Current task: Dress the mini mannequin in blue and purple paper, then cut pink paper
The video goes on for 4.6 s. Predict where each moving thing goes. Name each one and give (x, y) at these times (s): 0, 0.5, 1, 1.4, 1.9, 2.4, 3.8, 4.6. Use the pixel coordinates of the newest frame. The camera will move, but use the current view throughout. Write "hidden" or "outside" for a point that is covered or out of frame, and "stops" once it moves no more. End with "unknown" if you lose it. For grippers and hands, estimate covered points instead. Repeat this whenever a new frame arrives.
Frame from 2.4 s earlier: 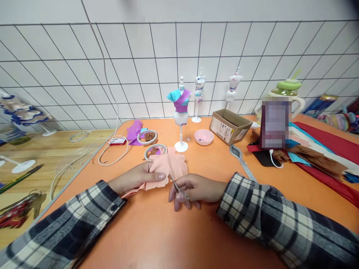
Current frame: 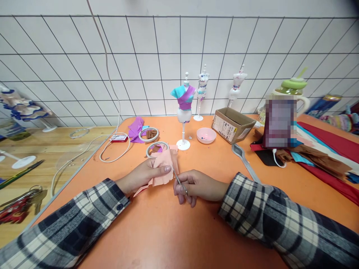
pink paper sheet: (163, 165) (162, 165) (164, 165) (166, 173) (164, 175) (163, 175) (163, 177) (162, 179)

